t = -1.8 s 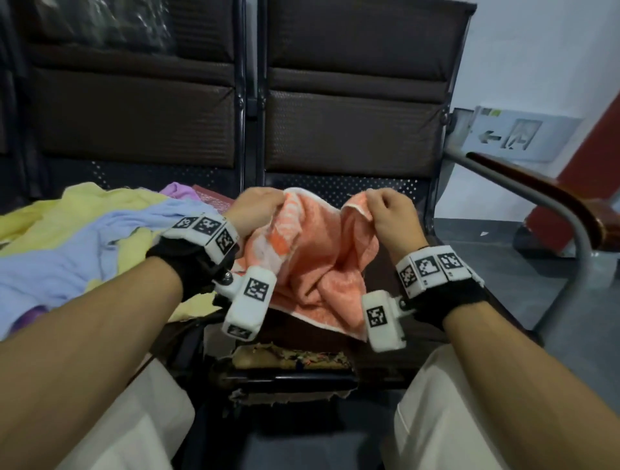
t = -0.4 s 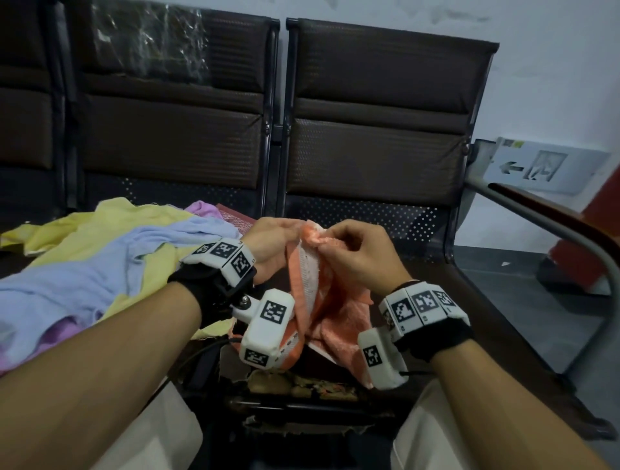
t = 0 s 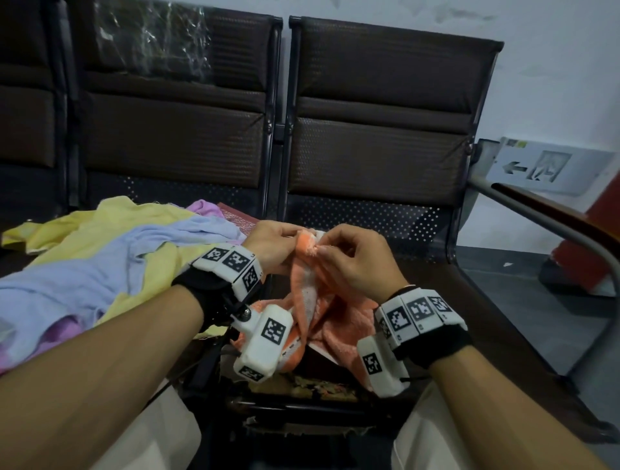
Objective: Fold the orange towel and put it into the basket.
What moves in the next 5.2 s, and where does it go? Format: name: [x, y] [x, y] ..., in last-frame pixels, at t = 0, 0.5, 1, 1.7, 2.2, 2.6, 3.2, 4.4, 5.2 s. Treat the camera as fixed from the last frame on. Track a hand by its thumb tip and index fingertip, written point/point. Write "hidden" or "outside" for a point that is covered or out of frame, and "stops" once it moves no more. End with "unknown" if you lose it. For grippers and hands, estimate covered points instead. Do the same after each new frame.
orange towel: [320, 305] [322, 316] [312, 308] [302, 311] [300, 311] [295, 311] [315, 303] [330, 285] [342, 247]
left hand: [311, 239]/[316, 237] [312, 239]/[320, 248] [282, 237]/[296, 239] [228, 229]/[243, 230] [240, 230]/[247, 240] [214, 228]/[219, 236] [225, 238]/[230, 241] [267, 208]/[276, 211] [206, 115]/[212, 94]
right hand: [318, 247]/[318, 249] [315, 249]/[323, 246] [330, 283]/[339, 302] [361, 314]/[359, 319] [350, 314]/[354, 319] [366, 307]/[399, 316] [412, 254]/[422, 267] [414, 207]/[408, 222] [520, 100]/[511, 106]

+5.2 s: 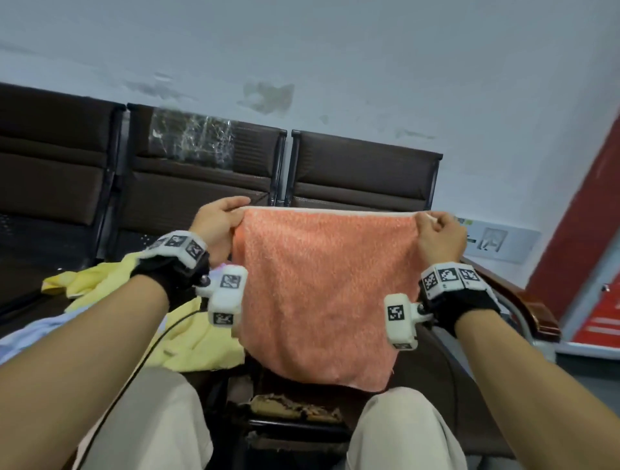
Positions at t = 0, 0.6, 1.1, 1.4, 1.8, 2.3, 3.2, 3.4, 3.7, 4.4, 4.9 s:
orange towel: [325, 296] [312, 316] [306, 328] [307, 333] [303, 335] [305, 341] [293, 342] [295, 340] [298, 331] [313, 259] [326, 360]
left hand: [245, 213]/[251, 202] [245, 248]/[253, 243] [272, 265]/[274, 259] [289, 272]/[290, 267] [296, 284]/[299, 280] [302, 291]/[309, 293] [277, 277]/[278, 284] [301, 294]/[292, 289] [288, 282]/[283, 283] [283, 187]/[292, 188] [299, 338]/[307, 337]
right hand: [424, 213]/[422, 214] [387, 248]/[387, 251] [351, 282]/[341, 280] [326, 302]/[327, 302] [310, 289]/[315, 292] [304, 298]/[308, 298] [310, 319]/[311, 309] [325, 309]/[324, 308] [340, 279]/[338, 278] [364, 194]/[352, 188] [362, 336]/[360, 333]

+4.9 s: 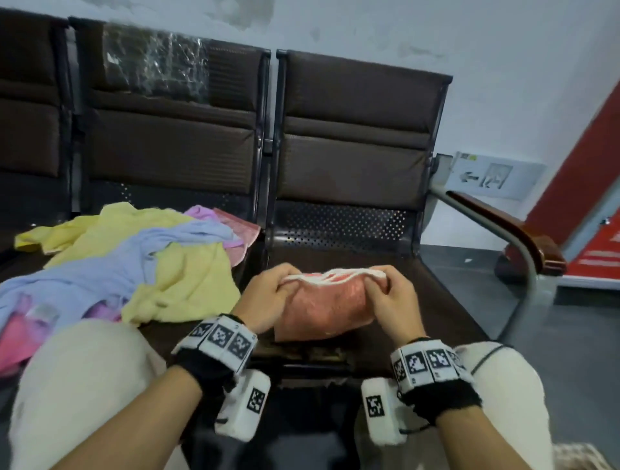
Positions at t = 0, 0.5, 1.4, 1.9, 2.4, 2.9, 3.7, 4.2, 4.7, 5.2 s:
orange towel: [326, 306] [329, 321] [322, 312] [330, 313] [317, 304] [315, 297] [493, 264] [588, 468] outside outside
left hand: [297, 286]/[306, 284] [307, 293]/[301, 276] [312, 315]/[309, 297] [304, 317]/[297, 317] [296, 291]/[296, 287] [303, 281]/[295, 284] [449, 252]/[439, 251] [556, 448]/[535, 433] outside [530, 429]/[538, 433]
right hand: [364, 281]/[363, 278] [354, 319]/[357, 308] [352, 348]/[339, 321] [349, 321]/[348, 312] [339, 291]/[346, 289] [329, 268]/[339, 279] [524, 222]/[534, 221] outside outside [549, 444]/[541, 442]

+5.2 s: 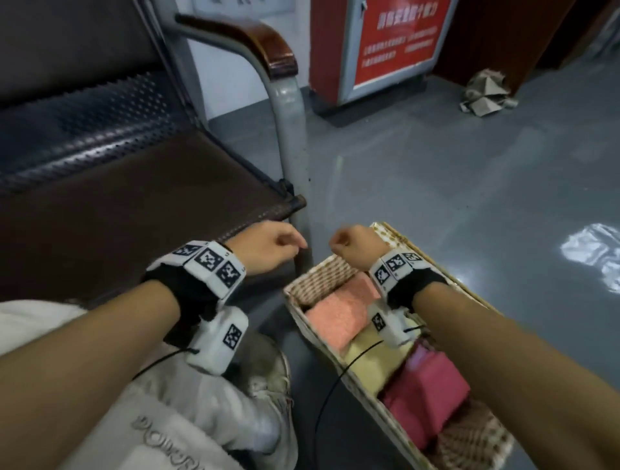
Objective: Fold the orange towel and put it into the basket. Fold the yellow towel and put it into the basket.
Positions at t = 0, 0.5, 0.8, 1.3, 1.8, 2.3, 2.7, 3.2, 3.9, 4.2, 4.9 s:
left hand: [297, 248]/[306, 247] outside outside outside outside outside outside outside outside outside outside
right hand: [333, 244]/[331, 246] outside outside outside outside outside outside outside outside outside outside

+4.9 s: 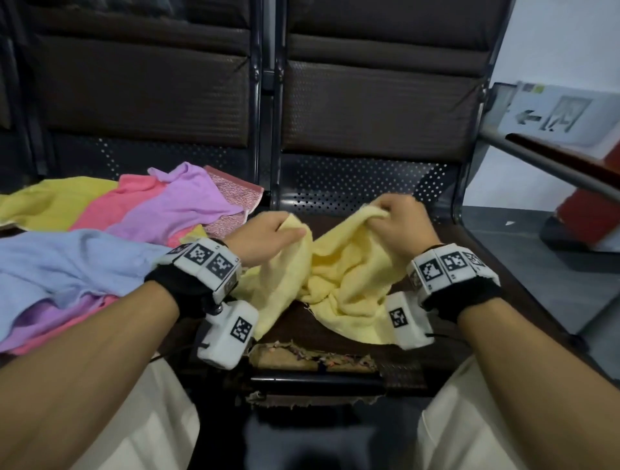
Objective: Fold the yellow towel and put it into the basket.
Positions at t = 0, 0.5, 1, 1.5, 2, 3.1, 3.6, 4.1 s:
pale yellow towel: [325, 276] [319, 286] [329, 275] [328, 272] [322, 272] [311, 274] [315, 276] [306, 271]
left hand: [305, 227]/[303, 238] [301, 288]/[284, 281] [298, 212]/[301, 220] [297, 213]/[303, 219] [295, 213]/[294, 213] [297, 222]/[296, 224] [309, 228]/[310, 231] [283, 214]/[292, 221]
right hand: [368, 215]/[363, 214] [352, 291]/[348, 273] [366, 215]/[373, 224] [356, 207]/[348, 217] [352, 210]/[344, 214] [313, 235]/[315, 239] [311, 235]/[318, 235] [305, 236]/[311, 228]

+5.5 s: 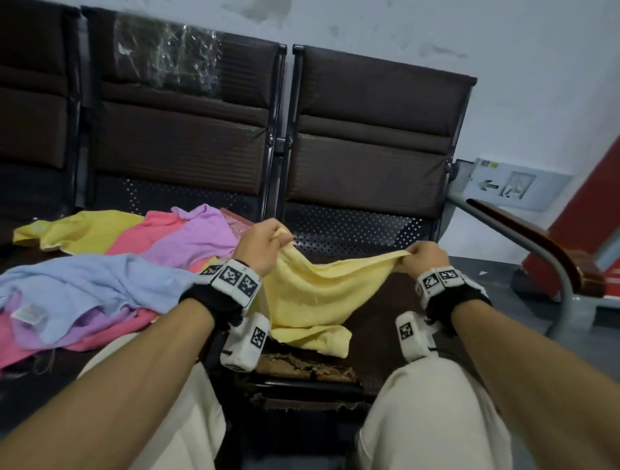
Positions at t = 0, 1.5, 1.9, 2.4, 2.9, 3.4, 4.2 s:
pale yellow towel: [315, 293] [318, 323] [315, 323] [311, 323] [313, 333] [311, 329] [303, 338]
left hand: [288, 232]/[287, 237] [264, 222]/[272, 222] [285, 219]/[293, 219] [291, 230]/[299, 228] [308, 238]/[318, 240] [287, 233]/[303, 237] [287, 263]/[293, 255]
right hand: [407, 261]/[401, 260] [389, 244]/[387, 243] [347, 245]/[335, 237] [328, 230]/[330, 239] [307, 247]/[322, 242] [308, 267]/[314, 271] [327, 287]/[327, 274]

